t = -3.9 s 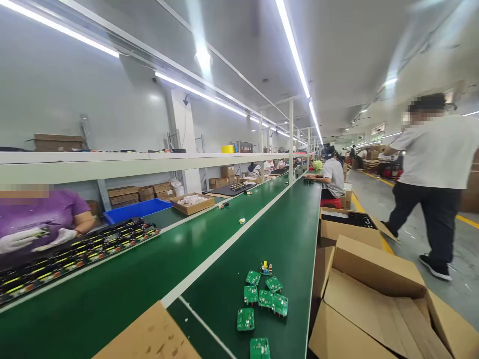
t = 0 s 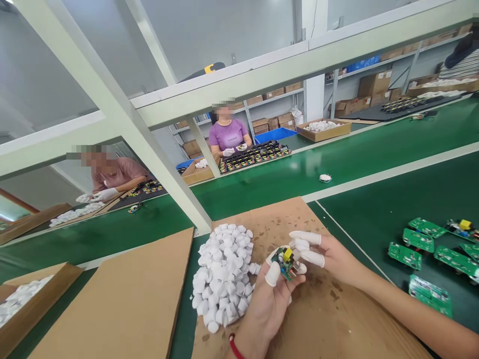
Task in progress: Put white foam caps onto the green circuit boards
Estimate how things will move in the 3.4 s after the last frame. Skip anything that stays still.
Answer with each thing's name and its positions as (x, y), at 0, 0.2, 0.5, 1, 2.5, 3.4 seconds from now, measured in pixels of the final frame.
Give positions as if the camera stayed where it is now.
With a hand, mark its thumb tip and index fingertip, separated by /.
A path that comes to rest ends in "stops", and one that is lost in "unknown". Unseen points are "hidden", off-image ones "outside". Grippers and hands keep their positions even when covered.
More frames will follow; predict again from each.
green circuit board with yellow transformer: (287, 262) (290, 265) (302, 285) (304, 289) (315, 295) (309, 286)
white foam cap: (301, 244) (309, 246) (310, 277) (311, 282) (326, 301) (317, 283)
left hand: (279, 260)/(285, 249) (282, 261)/(292, 256) (295, 274)/(305, 267) (297, 280)/(313, 268) (329, 327)/(321, 278) (312, 281)/(319, 270)
right hand: (300, 253)/(287, 234) (306, 254)/(291, 238) (310, 294)/(288, 267) (316, 292)/(286, 276) (324, 303)/(304, 309) (312, 303)/(292, 288)

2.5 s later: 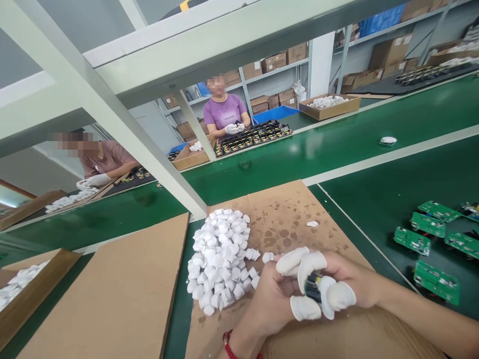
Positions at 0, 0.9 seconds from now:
green circuit board with yellow transformer: (316, 289) (309, 278)
white foam cap: (328, 296) (318, 274)
left hand: (331, 324)/(322, 269) (312, 274)/(320, 259)
right hand: (328, 303)/(303, 304) (312, 296)/(289, 278)

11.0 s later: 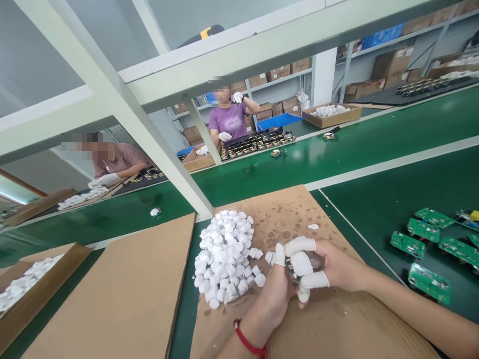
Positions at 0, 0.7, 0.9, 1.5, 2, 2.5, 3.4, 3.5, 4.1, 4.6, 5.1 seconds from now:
green circuit board with yellow transformer: (299, 269) (300, 176) (441, 140) stops
white foam cap: (301, 263) (299, 174) (443, 137) stops
green circuit board with yellow transformer: (408, 245) (408, 245) (408, 245) (357, 224) (294, 253) (343, 338) (338, 328) (338, 327) (331, 315) (323, 304) (277, 240)
white foam cap: (270, 257) (270, 257) (270, 257) (270, 257) (270, 257) (272, 260) (280, 256) (281, 256) (288, 254) (292, 243) (300, 220)
left hand: (278, 241)/(314, 263) (284, 245)/(317, 255) (289, 249)/(319, 257) (296, 253)/(315, 260) (304, 263)/(303, 239) outside/(369, 346) (330, 347)/(355, 312) (329, 347)/(355, 310) (323, 331)/(346, 297) (319, 320)/(333, 294) (268, 236)/(281, 235)
right hand: (301, 288)/(282, 260) (310, 172)/(313, 168) (323, 186)/(321, 179) (362, 235)/(354, 228) (307, 230)/(304, 234) (275, 270)/(268, 267) (298, 237)/(283, 238) (300, 239)/(282, 240) (286, 263)/(282, 262) (290, 253)/(274, 240) (296, 226)/(291, 216)

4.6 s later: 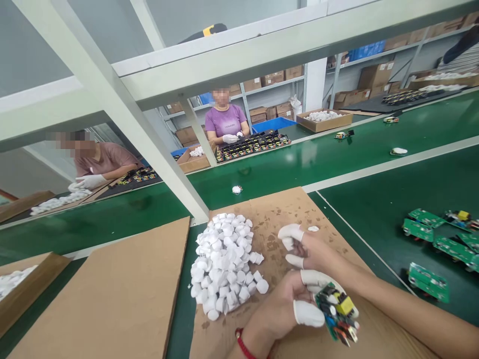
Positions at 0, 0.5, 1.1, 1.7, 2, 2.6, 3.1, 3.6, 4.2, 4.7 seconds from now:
green circuit board with yellow transformer: (338, 310) (294, 241) (310, 247) (291, 244) (303, 250) (315, 255) (324, 266) (331, 263) (337, 264) (334, 274)
white foam cap: (294, 246) (304, 222) (305, 228) (298, 227) (307, 237) (307, 251) (321, 275) (322, 276) (325, 280) (331, 294)
left hand: (333, 329)/(343, 299) (272, 239)/(286, 238) (288, 249)/(292, 238) (269, 238)/(280, 233) (282, 244)/(289, 239) (297, 255)/(299, 237) (310, 281)/(312, 256) (318, 280)/(311, 247) (321, 291)/(313, 246) (334, 313)/(327, 302)
right hand: (293, 256)/(276, 243) (300, 228)/(295, 218) (300, 229)/(292, 223) (297, 234)/(291, 226) (306, 245)/(299, 233) (314, 263)/(298, 240) (328, 287)/(286, 269) (330, 286)/(295, 281) (345, 276)/(307, 287) (346, 301)/(316, 291)

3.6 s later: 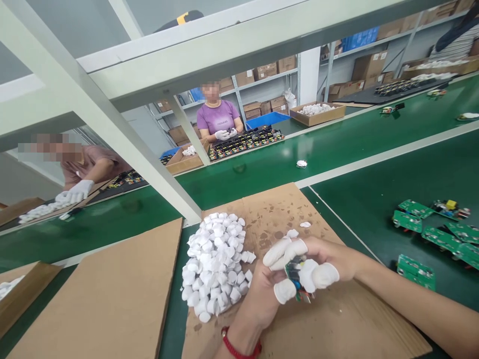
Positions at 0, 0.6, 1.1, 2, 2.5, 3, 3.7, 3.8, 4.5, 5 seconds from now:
green circuit board with yellow transformer: (299, 276) (301, 279) (308, 286) (295, 267) (295, 264) (294, 263) (300, 279) (299, 278) (290, 277) (295, 273)
white foam cap: (309, 275) (312, 280) (318, 295) (300, 261) (298, 259) (298, 258) (300, 269) (299, 270) (290, 266) (295, 265)
left hand: (305, 280)/(299, 246) (307, 292)/(302, 245) (319, 315)/(313, 303) (302, 268)/(303, 253) (300, 263)/(302, 253) (297, 264)/(303, 253) (294, 267)/(298, 244) (288, 270)/(298, 251) (280, 264)/(298, 248) (289, 266)/(295, 240)
right hand: (314, 288)/(280, 284) (328, 278)/(293, 289) (329, 304)/(301, 293) (297, 277)/(281, 272) (294, 275)/(277, 268) (290, 273)/(272, 264) (311, 296)/(272, 272) (317, 300)/(273, 276) (300, 256)/(268, 270) (295, 260)/(270, 267)

